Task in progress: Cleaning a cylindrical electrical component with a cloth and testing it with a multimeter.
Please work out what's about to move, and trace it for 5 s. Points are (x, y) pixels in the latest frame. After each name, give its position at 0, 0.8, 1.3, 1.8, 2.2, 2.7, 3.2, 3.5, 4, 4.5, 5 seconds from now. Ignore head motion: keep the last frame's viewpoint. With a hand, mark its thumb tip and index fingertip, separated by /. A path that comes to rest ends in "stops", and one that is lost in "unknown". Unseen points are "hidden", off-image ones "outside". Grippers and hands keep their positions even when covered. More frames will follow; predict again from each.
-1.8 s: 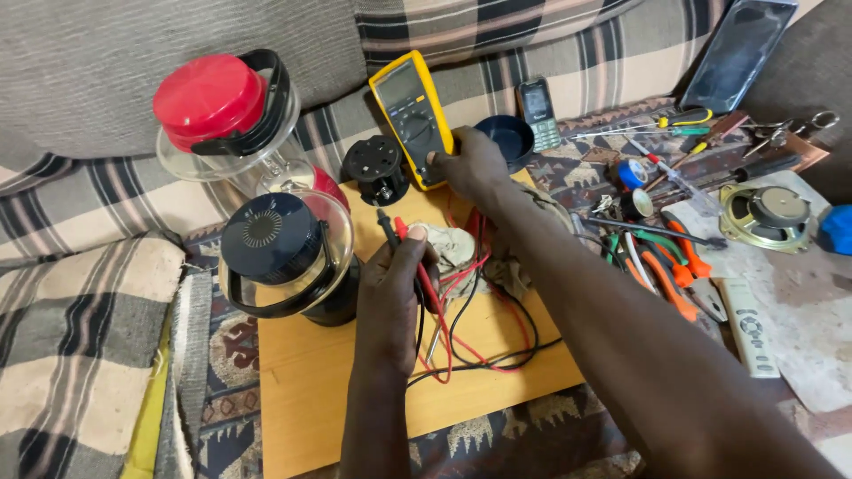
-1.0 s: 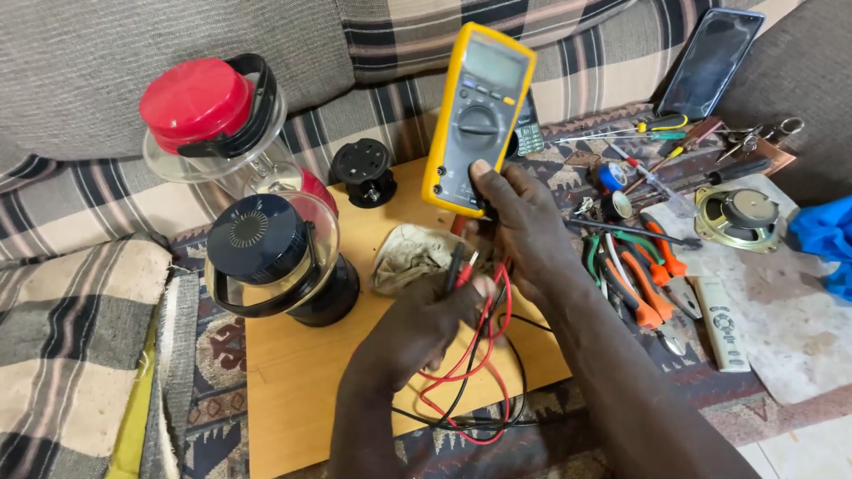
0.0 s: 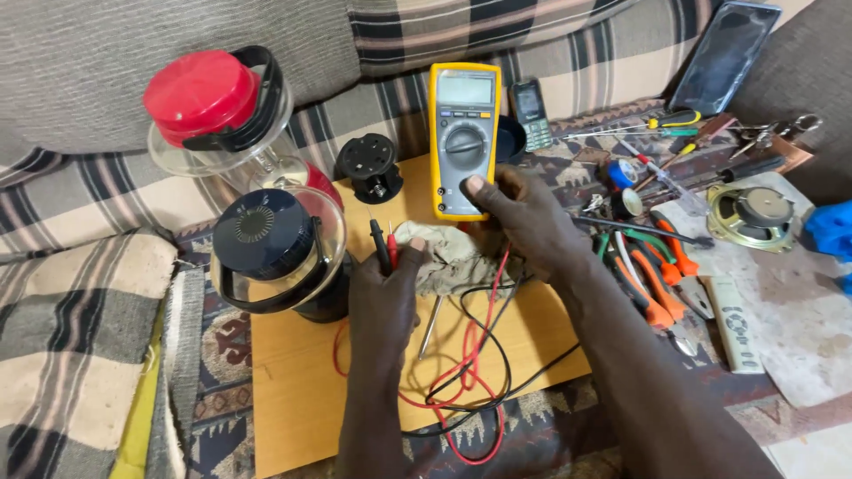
yellow digital multimeter: (465, 140) (404, 170) (408, 170) (424, 165) (435, 118) (411, 115) (413, 111) (415, 108) (410, 107) (413, 105) (416, 104)
red and black test probes with leads: (386, 253) (370, 244) (367, 245) (368, 247) (374, 248) (386, 248) stops
left hand: (427, 245)/(428, 268) (413, 234)/(397, 224) (414, 235)/(394, 223) (398, 237)/(388, 227) (406, 239)/(407, 230) (414, 238)/(416, 236) (417, 238)/(419, 235) (418, 238)/(422, 236) (416, 243)/(421, 241) stops
right hand: (464, 178)/(463, 175) (456, 217)/(444, 198) (451, 248)/(441, 204) (446, 230)/(445, 208) (438, 170)/(443, 158) (425, 154)/(436, 140) (430, 155)/(443, 136) (432, 150)/(446, 129) (407, 131)/(417, 128) (413, 128)/(421, 126) (415, 122)/(428, 124)

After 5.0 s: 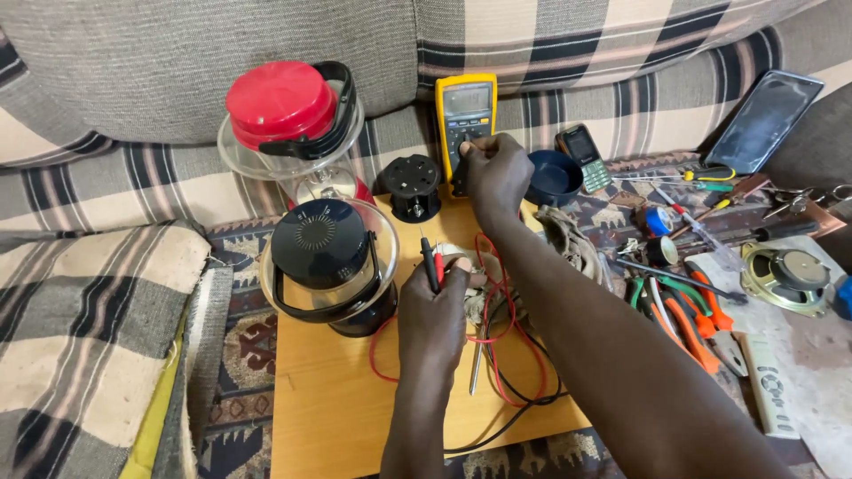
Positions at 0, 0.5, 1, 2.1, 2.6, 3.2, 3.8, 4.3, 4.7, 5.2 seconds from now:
red and black test probes with leads: (434, 267) (433, 266) (433, 266) (431, 266) (429, 260) (497, 272) (480, 286) (461, 281) (440, 292) (448, 290)
dark blue lantern with clear shade: (330, 265) (330, 265) (330, 265) (330, 265) (330, 265) (330, 265) (335, 254) (343, 270) (355, 269) (379, 269)
left hand: (463, 265)/(466, 264) (465, 264)/(468, 266) (463, 262)/(461, 261) (461, 258)/(463, 262) (459, 246)/(468, 259) (451, 267)/(456, 283) (379, 272)/(315, 273) (324, 249)/(350, 238) (322, 255)/(362, 238) (350, 245)/(394, 241)
right hand: (460, 147)/(472, 150) (466, 147)/(474, 152) (464, 147)/(471, 152) (469, 142)/(473, 151) (491, 220)/(500, 239) (498, 299)/(490, 291) (471, 294)/(473, 319) (477, 283)/(460, 313) (442, 299)/(439, 290) (445, 301)/(440, 290)

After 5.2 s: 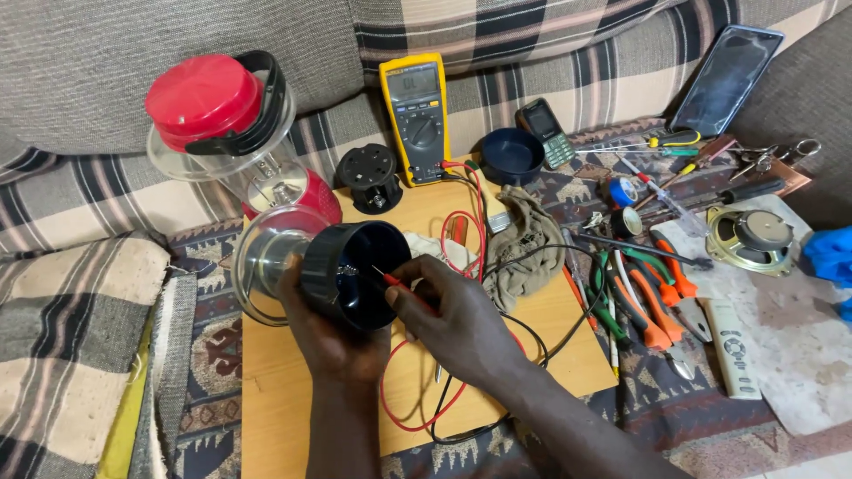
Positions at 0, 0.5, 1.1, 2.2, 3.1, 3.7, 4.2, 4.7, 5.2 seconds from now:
red and black test probes with leads: (397, 285) (402, 275) (401, 286) (397, 282) (398, 281) (399, 280) (443, 254) (456, 260) (434, 273)
dark blue lantern with clear shade: (317, 270) (318, 274) (334, 268) (336, 266) (338, 266) (340, 265) (380, 241) (361, 249) (350, 265)
left hand: (291, 247)/(342, 238) (291, 250)/(352, 240) (312, 232)/(356, 238) (313, 260)/(369, 236) (314, 260)/(370, 233) (313, 265)/(382, 231) (246, 286)/(255, 287) (287, 261)/(292, 237) (256, 267)/(283, 251)
right hand: (393, 296)/(391, 285) (397, 284)/(396, 259) (384, 285)/(381, 266) (385, 285)/(390, 265) (384, 289)/(392, 261) (354, 326)/(392, 223) (404, 268)/(440, 199) (424, 259)/(440, 195) (391, 298)/(417, 210)

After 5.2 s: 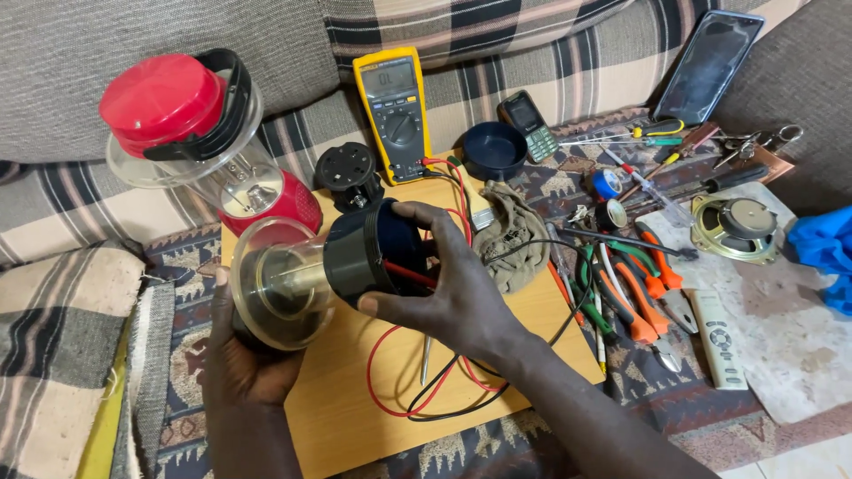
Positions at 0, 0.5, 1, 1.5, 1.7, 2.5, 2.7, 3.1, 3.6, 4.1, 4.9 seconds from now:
red and black test probes with leads: (411, 275) (415, 273) (418, 275) (441, 289) (457, 286) (456, 285) (457, 285) (454, 286) (411, 271) (407, 272) (395, 278)
dark blue lantern with clear shade: (324, 270) (323, 268) (316, 275) (316, 255) (351, 233) (352, 235) (352, 237) (348, 240) (315, 268) (315, 268) (310, 272)
left hand: (230, 274)/(260, 256) (216, 275)/(257, 253) (237, 274)/(260, 260) (195, 277)/(231, 244) (273, 290)/(240, 231) (289, 267)/(242, 234) (248, 261)/(239, 233) (248, 261)/(241, 223) (210, 273)/(225, 260) (214, 272)/(245, 254) (217, 280)/(234, 264)
right hand: (366, 304)/(393, 211) (372, 301)/(395, 206) (375, 307)/(391, 206) (406, 260)/(402, 202) (452, 216)/(409, 209) (448, 229)/(415, 214) (445, 230)/(418, 220) (435, 238)/(408, 215) (368, 292)/(385, 206) (368, 292)/(383, 207) (352, 309)/(384, 197)

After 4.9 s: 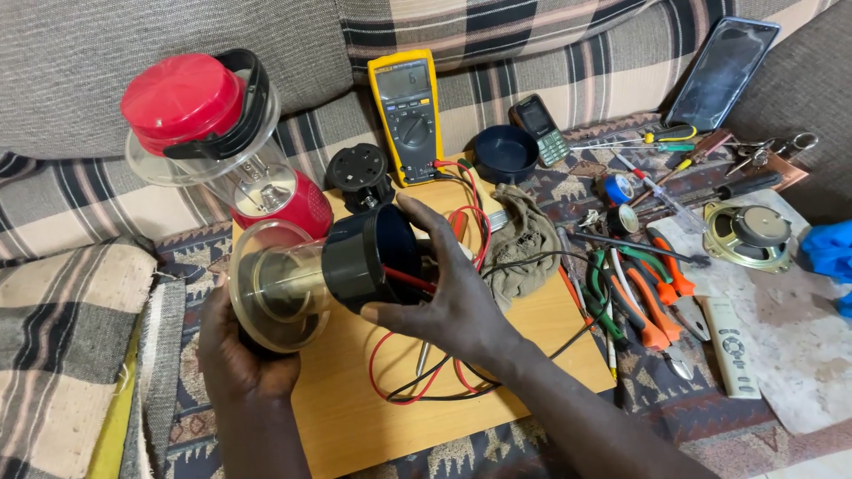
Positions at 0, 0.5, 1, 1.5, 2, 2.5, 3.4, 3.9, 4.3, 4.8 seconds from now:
red and black test probes with leads: (410, 279) (401, 285) (383, 299) (381, 301) (384, 297) (391, 293) (395, 287) (397, 285) (405, 276) (408, 274)
dark blue lantern with clear shade: (324, 273) (321, 276) (312, 285) (312, 287) (315, 284) (318, 281) (325, 278) (327, 276) (333, 269) (334, 269)
left hand: (231, 278)/(247, 263) (238, 275)/(257, 259) (247, 270)/(273, 257) (250, 271)/(278, 255) (247, 270)/(272, 253) (256, 276)/(272, 270) (267, 261)/(293, 255) (262, 266)/(286, 257) (254, 274)/(268, 266) (251, 277)/(265, 275)
right hand: (367, 310)/(399, 199) (362, 323)/(399, 204) (351, 344)/(384, 221) (347, 347)/(380, 225) (348, 342)/(386, 218) (358, 339)/(391, 213) (360, 331)/(397, 207) (362, 325)/(399, 202) (370, 313)/(394, 202) (372, 308)/(390, 199)

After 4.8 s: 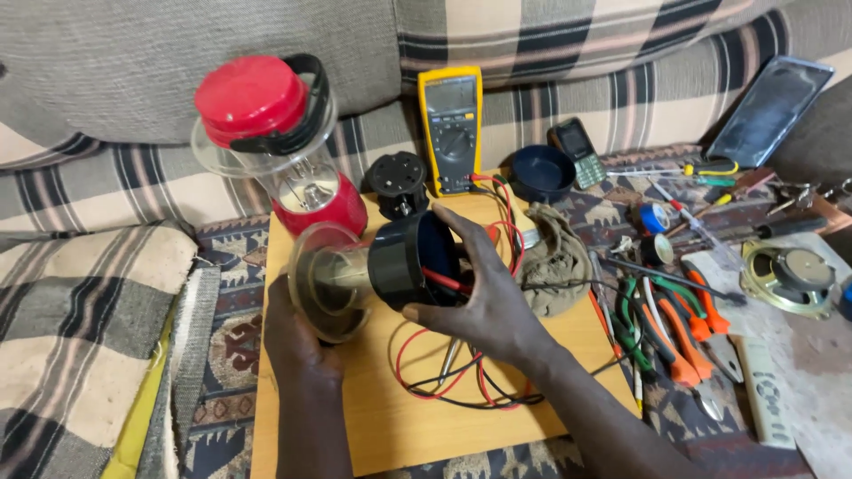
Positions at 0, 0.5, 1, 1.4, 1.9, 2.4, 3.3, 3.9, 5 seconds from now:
red and black test probes with leads: (446, 282) (446, 282) (446, 281) (446, 279) (447, 280) (445, 282) (441, 284) (448, 249) (478, 292)
left hand: (290, 270)/(302, 270) (292, 268)/(304, 269) (285, 268)/(295, 262) (288, 272)/(314, 275) (288, 268)/(317, 270) (290, 266)/(308, 265) (299, 255)/(297, 257) (294, 249)/(292, 257) (314, 249)/(293, 239)
right hand: (409, 312)/(433, 208) (409, 309)/(435, 208) (408, 310)/(434, 209) (409, 309)/(435, 207) (410, 309)/(436, 209) (410, 308)/(436, 208) (426, 301)/(439, 208) (457, 263)/(450, 238) (474, 231)/(435, 224)

